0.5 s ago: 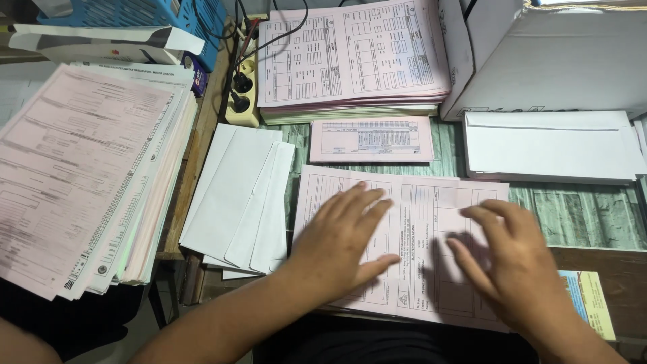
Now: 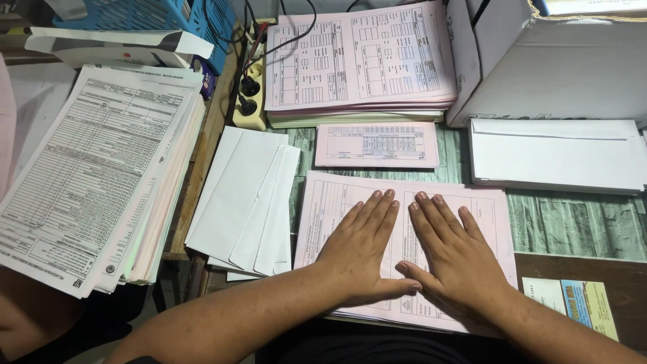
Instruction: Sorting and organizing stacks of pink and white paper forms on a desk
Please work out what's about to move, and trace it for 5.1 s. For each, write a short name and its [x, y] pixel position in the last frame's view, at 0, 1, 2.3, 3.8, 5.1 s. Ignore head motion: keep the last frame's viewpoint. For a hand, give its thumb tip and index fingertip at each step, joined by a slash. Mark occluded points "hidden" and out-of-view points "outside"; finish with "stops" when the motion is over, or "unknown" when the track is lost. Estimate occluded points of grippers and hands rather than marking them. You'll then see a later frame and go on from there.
folded pink form: [376, 145] [376, 145] [376, 145] [436, 132] [361, 88]
left hand: [420, 286]/[398, 202] [412, 305]/[400, 234] [391, 259]/[347, 188] [384, 170]/[376, 158] [330, 134]/[325, 131]
right hand: [399, 266]/[412, 205] [407, 290]/[418, 237] [420, 254]/[440, 195] [432, 200]/[432, 152] [460, 170]/[439, 173]

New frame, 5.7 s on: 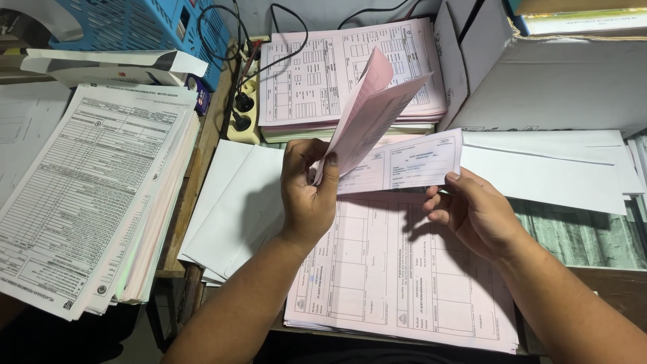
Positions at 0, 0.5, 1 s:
right hand: [453, 175]/[431, 173] [440, 177]/[424, 172] [447, 184]/[440, 159]

